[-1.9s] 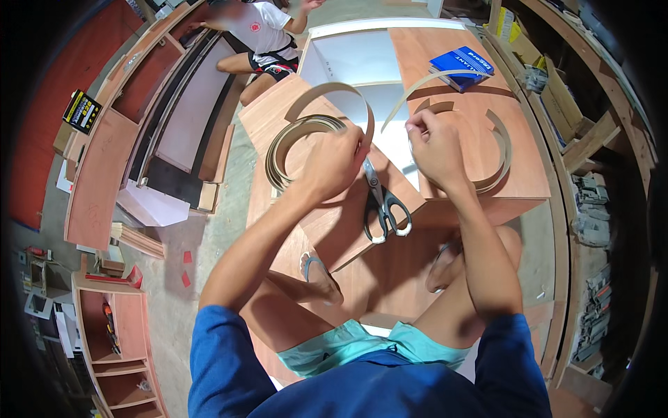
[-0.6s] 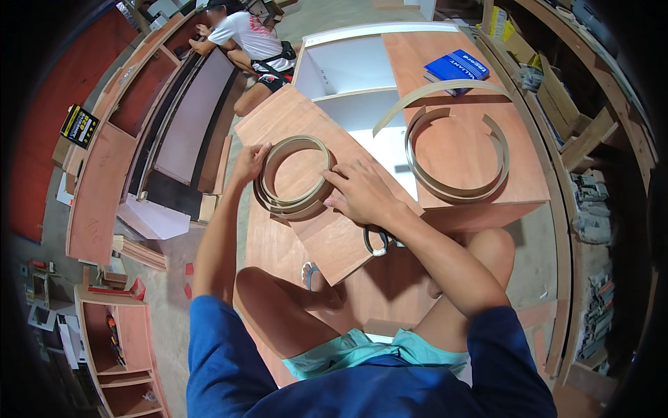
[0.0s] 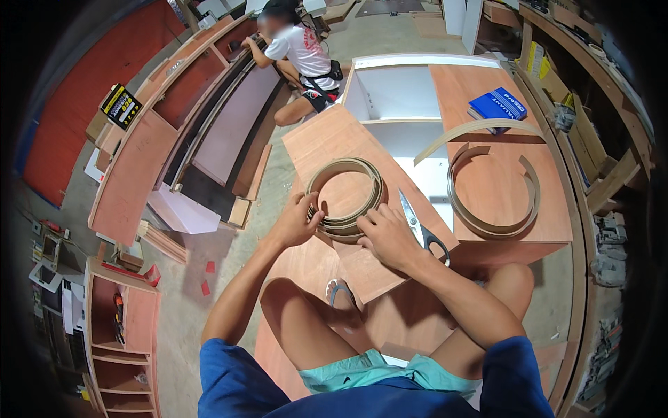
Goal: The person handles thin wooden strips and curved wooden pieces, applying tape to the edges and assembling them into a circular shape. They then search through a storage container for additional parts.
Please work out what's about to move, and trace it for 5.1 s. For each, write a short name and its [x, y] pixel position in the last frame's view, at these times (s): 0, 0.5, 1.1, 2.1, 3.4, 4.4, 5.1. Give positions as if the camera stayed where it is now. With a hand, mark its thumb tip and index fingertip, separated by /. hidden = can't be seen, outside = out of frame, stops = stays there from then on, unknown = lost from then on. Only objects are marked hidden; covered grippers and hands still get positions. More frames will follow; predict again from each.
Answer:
large roll of wood veneer edge banding: [345, 196] [346, 196] [327, 214] [215, 285] [250, 361] [312, 270] [490, 374]
left hand: [320, 210]/[317, 194] [362, 233]/[346, 226] [324, 254]/[323, 240] [217, 309]/[205, 292] [224, 368]/[224, 309] [291, 334]/[289, 308] [465, 391]/[500, 356]
right hand: [363, 242]/[362, 224] [395, 204]/[397, 198] [435, 173]/[439, 163] [556, 145]/[558, 139] [333, 411]/[390, 343] [602, 293]/[603, 287] [543, 369]/[565, 371]

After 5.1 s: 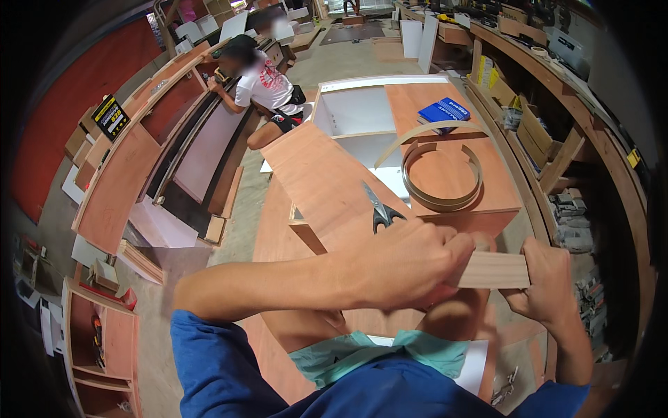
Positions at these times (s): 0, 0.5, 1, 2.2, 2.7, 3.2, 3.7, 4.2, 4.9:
large roll of wood veneer edge banding: [459, 274] [433, 281] [381, 282] [289, 245] [290, 186] [420, 196] [398, 54] outside hidden
left hand: [444, 289]/[458, 245] [432, 299]/[426, 268] [404, 284]/[391, 269] [305, 246]/[298, 231] [302, 153]/[306, 163] [418, 208]/[408, 186] [381, 61]/[379, 60] unknown
right hand: [508, 270]/[528, 262] [525, 250]/[545, 263] [546, 244]/[544, 229] [621, 236]/[622, 226] [572, 297]/[573, 291] [470, 229]/[459, 193] [505, 91]/[505, 84] unknown

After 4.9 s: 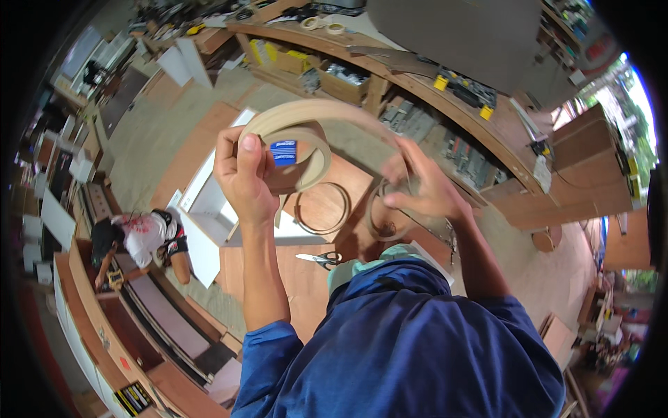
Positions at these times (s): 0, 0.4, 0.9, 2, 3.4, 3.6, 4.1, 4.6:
large roll of wood veneer edge banding: [285, 149] [411, 94] [474, 63] [417, 25] [325, 20] [299, 13] [280, 4] [278, 2]
left hand: [244, 132]/[253, 138] [394, 81]/[381, 82] [445, 47]/[459, 52] [416, 23]/[400, 32] [329, 20]/[318, 24] [305, 9]/[296, 14] outside/[276, 5] [266, 4]/[273, 7]
right hand: [386, 200]/[388, 141] [411, 102]/[418, 76] [483, 74]/[475, 72] [429, 23]/[418, 17] [324, 18]/[312, 16] [300, 11]/[290, 13] outside/[276, 8] outside/[280, 3]

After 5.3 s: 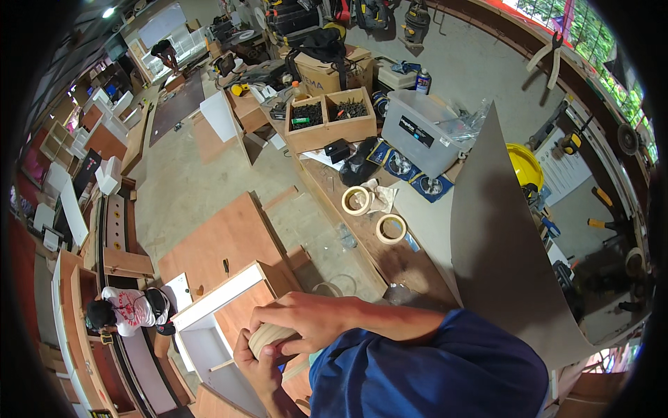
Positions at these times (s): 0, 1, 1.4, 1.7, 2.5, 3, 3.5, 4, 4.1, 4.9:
large roll of wood veneer edge banding: [271, 341] [261, 349] [274, 351] [265, 346] [289, 303] [304, 269] [314, 267] [329, 298] [328, 293] [305, 300]
left hand: [266, 349]/[261, 331] [226, 369]/[241, 340] [262, 357]/[264, 350] [253, 335]/[266, 333] [260, 291]/[275, 273] [280, 257]/[302, 248] [269, 255]/[296, 251] [320, 296]/[320, 271] [309, 289]/[313, 265] [258, 323]/[281, 294]
right hand: [277, 355]/[259, 331] [265, 353]/[255, 328] [270, 359]/[263, 337] [266, 358]/[258, 338] [292, 308]/[298, 279] [325, 268]/[328, 250] [316, 267]/[321, 244] [325, 297]/[325, 268] [333, 291]/[331, 259] [313, 302]/[304, 262]

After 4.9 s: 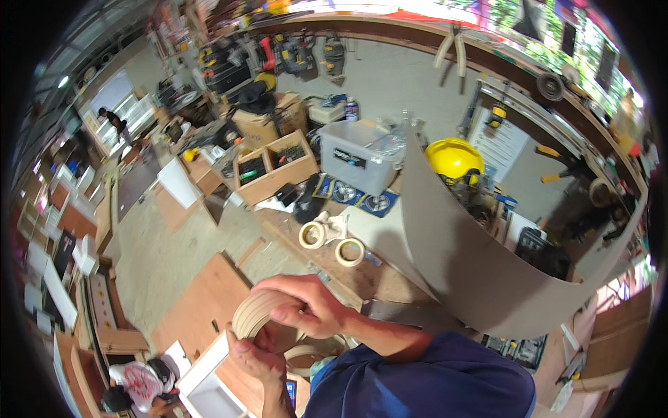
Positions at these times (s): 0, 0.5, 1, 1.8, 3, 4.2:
large roll of wood veneer edge banding: [268, 320] [247, 315] [277, 337] [255, 315] [242, 308] [235, 326]
left hand: [234, 344]/[251, 322] [232, 362]/[241, 324] [273, 337]/[265, 325] [233, 351]/[240, 319] [226, 325]/[233, 315] [201, 342]/[227, 346]
right hand: [272, 317]/[260, 289] [260, 307]/[260, 294] [268, 344]/[268, 314] [288, 280]/[263, 279] [250, 297]/[251, 277] [268, 307]/[243, 290]

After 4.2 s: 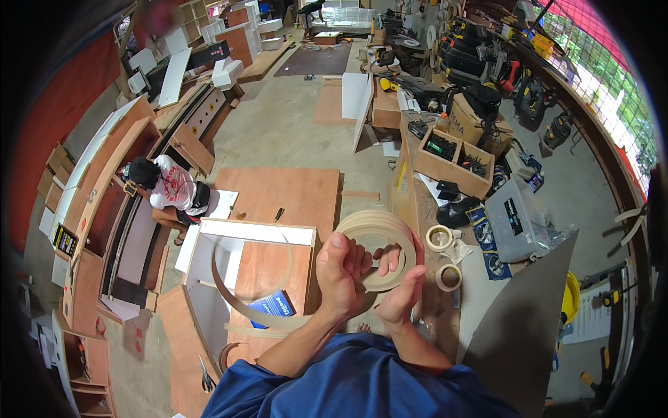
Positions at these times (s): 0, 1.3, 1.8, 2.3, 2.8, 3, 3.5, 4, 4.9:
large roll of wood veneer edge banding: [375, 250] [362, 252] [367, 243] [376, 286] [373, 284] [365, 261] [353, 287] [358, 265] [353, 249]
left hand: [334, 232]/[345, 255] [352, 223]/[354, 234] [320, 219]/[347, 246] [391, 292]/[377, 261] [384, 295]/[365, 263] [360, 246]/[346, 229] [368, 278]/[349, 261] [353, 271]/[328, 250] [333, 215]/[340, 227]
right hand: [423, 265]/[400, 230] [398, 228]/[379, 228] [414, 239]/[388, 225] [391, 260]/[389, 250] [387, 265]/[385, 250] [422, 243]/[384, 251] [381, 244]/[372, 265] [424, 230]/[383, 230] [388, 220]/[365, 230]

